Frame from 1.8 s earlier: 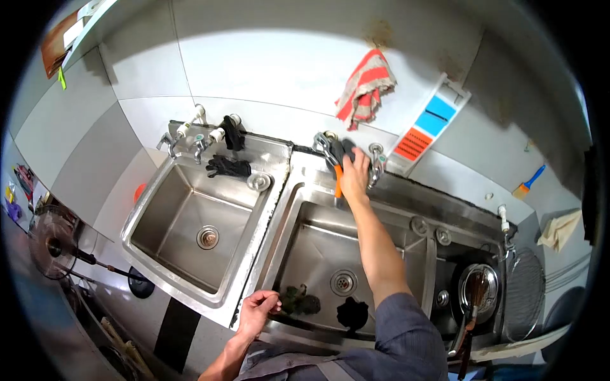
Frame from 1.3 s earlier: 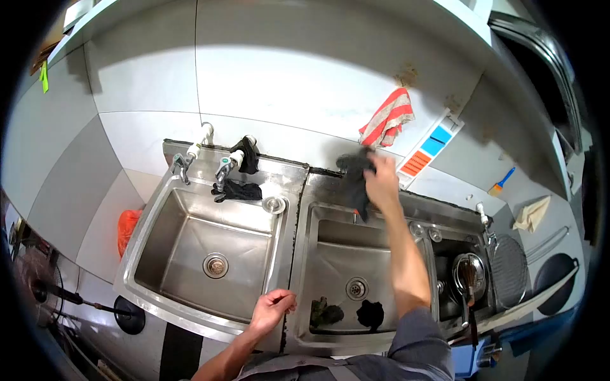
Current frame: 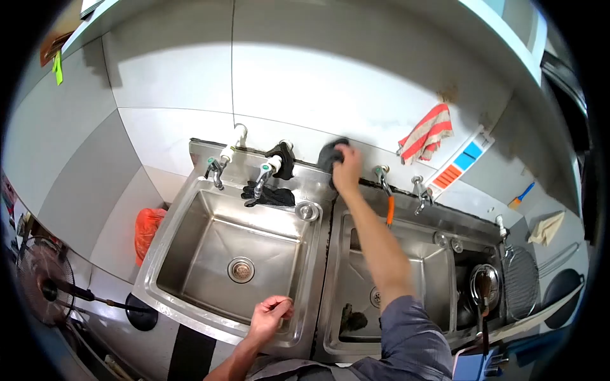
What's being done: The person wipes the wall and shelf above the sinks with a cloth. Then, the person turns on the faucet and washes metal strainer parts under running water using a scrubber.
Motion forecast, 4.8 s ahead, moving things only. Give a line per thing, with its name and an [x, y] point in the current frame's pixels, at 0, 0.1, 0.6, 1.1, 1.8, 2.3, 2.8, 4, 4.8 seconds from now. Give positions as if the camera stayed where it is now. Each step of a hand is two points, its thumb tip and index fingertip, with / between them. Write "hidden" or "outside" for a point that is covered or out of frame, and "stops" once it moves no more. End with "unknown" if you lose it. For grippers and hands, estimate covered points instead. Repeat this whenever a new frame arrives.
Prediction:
dark gray cleaning cloth: [331, 156] [337, 122] [329, 160] [324, 156] [348, 138] [387, 41] [425, 52] [529, 125] [498, 103]
left hand: [287, 302]/[291, 303] [284, 301]/[288, 302] [284, 301]/[288, 301] [283, 303]/[287, 303] [290, 295]/[294, 298] [271, 285]/[274, 286] [266, 295]/[270, 296] [327, 324]/[330, 324] [357, 328]/[359, 329]
right hand: [339, 163]/[338, 147] [355, 121]/[351, 103] [324, 169]/[316, 161] [313, 165]/[312, 161] [351, 147]/[337, 137] [377, 35]/[385, 28] [447, 42]/[447, 33] [552, 124]/[553, 109] [515, 89]/[513, 76]

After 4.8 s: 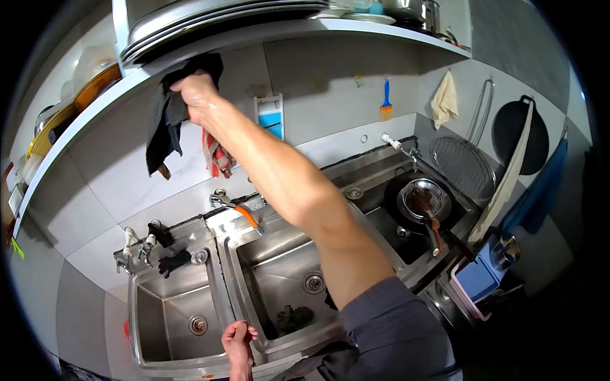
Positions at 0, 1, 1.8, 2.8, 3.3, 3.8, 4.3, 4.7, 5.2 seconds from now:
dark gray cleaning cloth: [174, 105] [451, 48] [263, 112] [110, 135] [191, 105] [76, 179] [116, 178] [73, 178] [88, 231]
left hand: [242, 323]/[246, 323] [340, 274]/[342, 274] [317, 323]/[319, 322] [196, 356]/[199, 354] [166, 351]/[169, 351] [141, 333]/[143, 333] [147, 334]/[151, 334] [129, 318]/[126, 311] [125, 323]/[122, 315]
right hand: [174, 82]/[175, 70] [439, 52]/[441, 45] [281, 91]/[274, 78] [118, 96]/[112, 95] [170, 96]/[179, 102] [72, 193]/[68, 178] [115, 188]/[106, 181] [73, 186]/[63, 176] [90, 237]/[83, 235]

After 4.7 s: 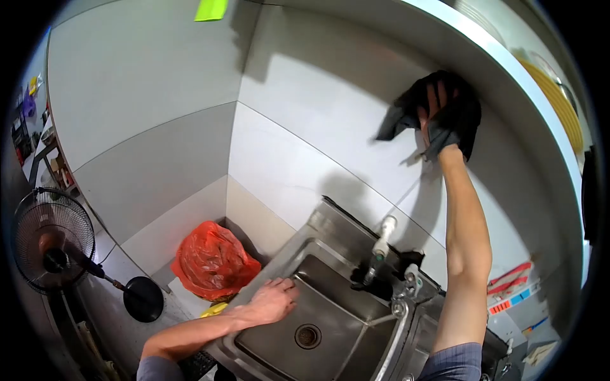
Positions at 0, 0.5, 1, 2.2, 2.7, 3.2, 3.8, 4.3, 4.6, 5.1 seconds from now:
dark gray cleaning cloth: [440, 112] [354, 155] [324, 57] [291, 72] [375, 141] [351, 191] [449, 128] [411, 217] [440, 231] [406, 237]
left hand: [293, 305]/[297, 294] [266, 292]/[272, 277] [265, 305]/[272, 282] [265, 305]/[273, 282] [264, 306]/[274, 281] [267, 305]/[276, 280] [264, 307]/[273, 282] [266, 306]/[275, 281] [269, 304]/[278, 283] [271, 305]/[280, 283]
right hand: [422, 110]/[429, 86] [344, 161]/[336, 145] [305, 63]/[300, 41] [284, 87]/[278, 69] [362, 143]/[358, 117] [351, 210]/[346, 199] [448, 145]/[454, 134] [403, 219]/[398, 203] [432, 233]/[427, 218] [409, 251]/[413, 251]

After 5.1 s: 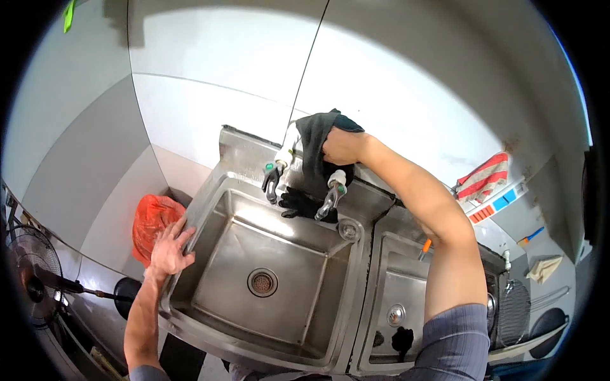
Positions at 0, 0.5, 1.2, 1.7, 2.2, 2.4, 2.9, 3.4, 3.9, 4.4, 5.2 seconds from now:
dark gray cleaning cloth: [322, 141] [395, 136] [467, 141] [421, 137] [409, 174] [476, 108] [396, 202] [355, 260] [365, 237] [388, 202] [409, 167]
left hand: [191, 255]/[193, 229] [192, 255]/[193, 228] [192, 256]/[193, 229] [193, 256]/[193, 229] [193, 255]/[194, 229] [193, 256]/[194, 230] [193, 254]/[192, 229] [269, 276]/[264, 257] [366, 224]/[362, 213] [402, 206]/[400, 192] [402, 167]/[406, 163]
right hand: [330, 157]/[338, 157] [391, 140]/[393, 119] [457, 133]/[476, 118] [410, 133]/[414, 106] [409, 159]/[409, 152] [472, 130]/[473, 121] [400, 194]/[403, 176] [371, 246]/[368, 230] [398, 308]/[403, 290] [414, 336]/[414, 329] [416, 336]/[414, 330]

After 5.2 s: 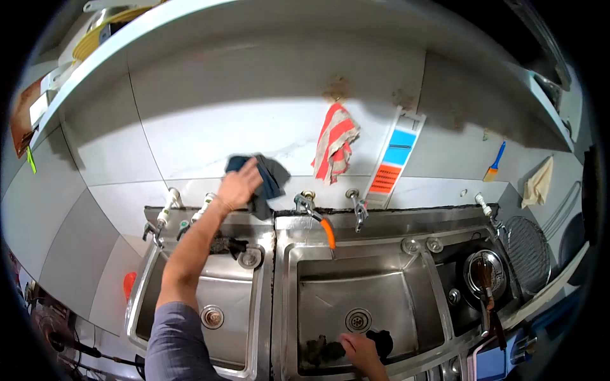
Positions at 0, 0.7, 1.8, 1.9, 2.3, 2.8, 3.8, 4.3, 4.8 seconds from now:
dark gray cleaning cloth: [259, 180] [277, 91] [333, 205] [333, 205] [332, 206] [296, 187] [277, 249] [329, 320] [410, 285]
left hand: [249, 184]/[256, 178] [280, 99]/[280, 81] [343, 234]/[332, 220] [337, 232]/[322, 218] [340, 232]/[324, 217] [300, 188]/[290, 182] [285, 255]/[289, 252] [332, 310]/[340, 300] [376, 334]/[377, 319]
right hand: [343, 341]/[342, 335] [350, 358]/[348, 354] [353, 355]/[353, 349] [349, 357]/[349, 351] [346, 356]/[348, 350] [346, 355]/[347, 350] [338, 357]/[341, 351] [342, 315]/[329, 302] [425, 273]/[417, 269]

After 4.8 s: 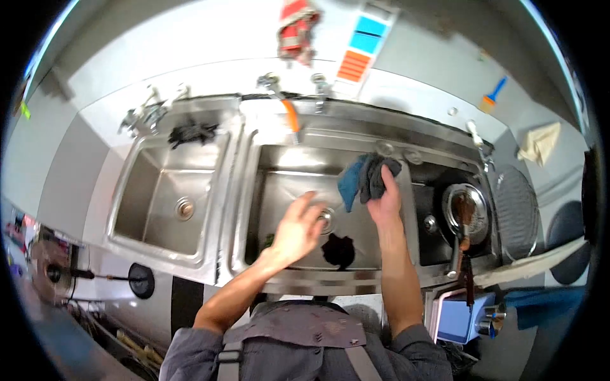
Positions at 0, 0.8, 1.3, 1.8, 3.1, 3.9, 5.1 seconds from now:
dark gray cleaning cloth: [368, 178] [391, 98] [387, 105] [419, 105] [460, 91] [457, 114] [449, 144]
left hand: [320, 224]/[322, 205] [340, 211]/[343, 197] [373, 195]/[377, 182] [366, 197]/[368, 186] [356, 210]/[358, 199] [348, 212]/[350, 201] [321, 233]/[321, 226]
right hand: [386, 168]/[377, 162] [378, 101]/[376, 94] [377, 107]/[373, 104] [412, 105]/[408, 95] [449, 83]/[468, 72] [453, 90]/[470, 97] [448, 141]/[457, 132]

